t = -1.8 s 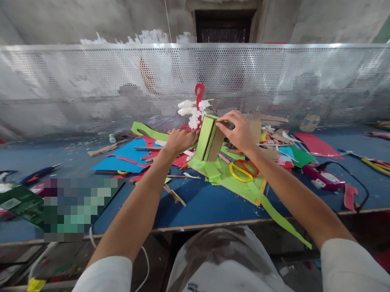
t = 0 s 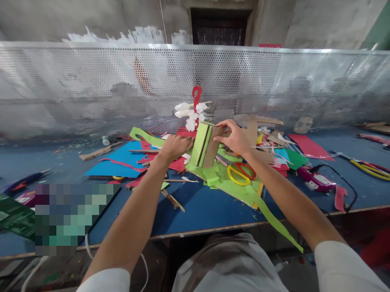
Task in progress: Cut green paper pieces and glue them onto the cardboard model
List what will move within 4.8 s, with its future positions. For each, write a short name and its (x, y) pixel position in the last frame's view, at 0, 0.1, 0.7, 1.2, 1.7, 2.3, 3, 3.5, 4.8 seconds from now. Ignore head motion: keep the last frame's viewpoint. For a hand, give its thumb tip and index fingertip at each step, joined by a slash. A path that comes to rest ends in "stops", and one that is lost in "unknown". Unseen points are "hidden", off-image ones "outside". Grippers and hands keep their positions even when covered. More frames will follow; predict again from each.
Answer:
right hand: (212, 137)/(216, 128) (215, 134)/(216, 128) (217, 131)/(218, 130) (219, 129)/(219, 130) (216, 134)/(218, 131) (218, 132)/(218, 134) (212, 136)/(217, 130) (218, 130)/(219, 132) (218, 129)/(219, 134)

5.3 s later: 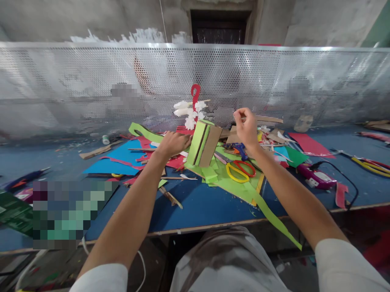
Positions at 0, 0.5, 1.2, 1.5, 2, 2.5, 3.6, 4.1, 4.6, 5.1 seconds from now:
green paper-covered cardboard model: (203, 145) (201, 145) (202, 150) (203, 150) (202, 149) (201, 149) (191, 139) (192, 138) (196, 138) (200, 140)
blue hot glue gun: (241, 150) (241, 150) hidden hidden hidden hidden (242, 147) (236, 120) (233, 127) (231, 128)
left hand: (191, 137)/(185, 142) (190, 137)/(183, 143) (193, 139)/(187, 144) (193, 138)/(186, 143) (192, 139)/(186, 144) (193, 139)/(186, 143) (181, 139)/(177, 144) (182, 137)/(178, 143) (185, 136)/(180, 143) (189, 136)/(183, 142)
right hand: (236, 111)/(235, 116) (222, 124)/(222, 122) (217, 132)/(213, 135) (219, 128)/(218, 132) (215, 132)/(214, 131) (216, 132)/(213, 135) (237, 146)/(248, 151) (236, 130)/(237, 131) (227, 131)/(225, 138) (225, 132)/(228, 135)

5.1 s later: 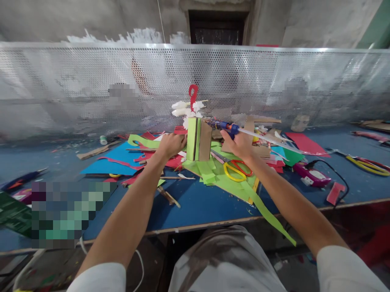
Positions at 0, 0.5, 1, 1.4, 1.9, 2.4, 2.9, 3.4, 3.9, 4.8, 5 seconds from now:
green paper-covered cardboard model: (197, 140) (196, 139) (195, 138) (195, 138) (191, 135) (191, 135) (188, 132) stops
blue hot glue gun: (229, 128) (226, 130) (225, 132) (224, 132) (221, 138) (219, 141) (218, 143) (217, 145) (223, 141) stops
left hand: (187, 136)/(181, 142) (185, 135)/(180, 142) (183, 135)/(178, 142) (184, 135)/(179, 142) (180, 134)/(175, 141) (180, 134)/(176, 142) (177, 133)/(174, 141) stops
right hand: (222, 131)/(225, 135) (219, 134)/(224, 140) (219, 136)/(227, 138) (218, 136)/(226, 139) (216, 143)/(222, 143) (213, 145)/(221, 146) (214, 149)/(221, 147) (211, 151)/(222, 149) (218, 147)/(226, 146) stops

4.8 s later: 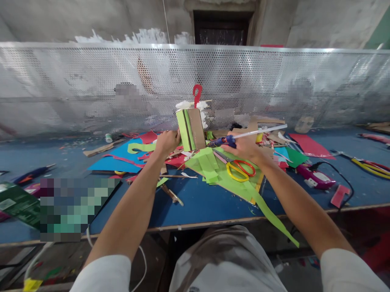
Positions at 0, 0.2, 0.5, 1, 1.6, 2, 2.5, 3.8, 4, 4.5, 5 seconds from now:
green paper-covered cardboard model: (190, 130) (190, 130) (195, 134) (194, 134) (192, 132) (198, 137) (198, 139) (200, 141) stops
blue hot glue gun: (227, 141) (227, 140) (230, 136) (231, 134) (226, 140) (234, 131) (237, 129) stops
left hand: (180, 131)/(175, 139) (181, 131)/(176, 139) (184, 132)/(179, 140) (183, 133)/(179, 140) (181, 133)/(177, 141) (186, 135)/(181, 141) (186, 135)/(181, 142) (189, 136)/(184, 142) stops
right hand: (221, 146)/(231, 145) (221, 145)/(231, 144) (223, 140)/(233, 141) (224, 138)/(231, 138) (221, 146)/(231, 145) (227, 135)/(236, 137) (229, 132)/(236, 133) (230, 129)/(235, 134) (229, 131)/(233, 134) stops

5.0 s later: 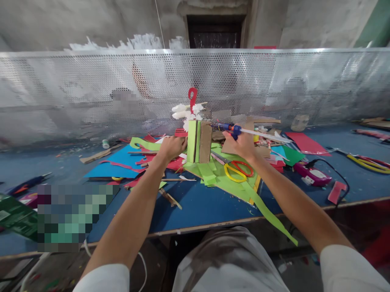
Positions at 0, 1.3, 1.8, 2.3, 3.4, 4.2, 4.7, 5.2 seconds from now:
green paper-covered cardboard model: (198, 143) (195, 140) (194, 138) (194, 137) (192, 135) (189, 132) stops
blue hot glue gun: (232, 129) (223, 138) (223, 139) (227, 134) (225, 134) (225, 136) (221, 139) (219, 143)
left hand: (187, 139)/(182, 145) (184, 137)/(180, 144) (183, 136)/(178, 144) (183, 136)/(179, 144) (180, 135)/(177, 143) (177, 134)/(175, 141) stops
right hand: (223, 133)/(230, 136) (217, 139)/(226, 142) (217, 141)/(225, 143) (220, 136)/(228, 139) (218, 138)/(227, 141) (218, 140)/(225, 142) (215, 142)/(223, 144) (214, 146)/(223, 147)

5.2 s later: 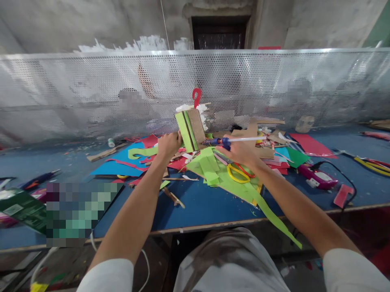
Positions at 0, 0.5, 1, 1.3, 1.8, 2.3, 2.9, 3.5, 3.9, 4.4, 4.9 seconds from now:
green paper-covered cardboard model: (190, 131) (190, 130) (189, 129) (188, 129) (189, 128) (187, 129) (188, 129) (187, 129) (188, 129) (195, 133) (202, 140)
blue hot glue gun: (222, 143) (228, 137) (226, 139) (223, 143) (223, 141) (223, 143) (226, 140) (225, 141) (226, 141) (226, 141) (234, 133)
left hand: (179, 133)/(177, 140) (179, 133)/(176, 140) (178, 132)/(176, 140) (178, 133)/(175, 140) (178, 132)/(175, 139) (177, 132)/(175, 140) (177, 132)/(175, 140) (177, 133)/(175, 140) (178, 132)/(175, 140) (183, 133)/(180, 141) (191, 136)/(186, 142)
right hand: (217, 146)/(226, 147) (221, 140)/(228, 145) (219, 142)/(226, 146) (219, 148)/(225, 147) (218, 145)/(224, 147) (218, 147)/(225, 148) (220, 144)/(229, 145) (219, 146)/(227, 146) (221, 146)/(228, 146) (220, 144)/(230, 145) (227, 136)/(233, 136)

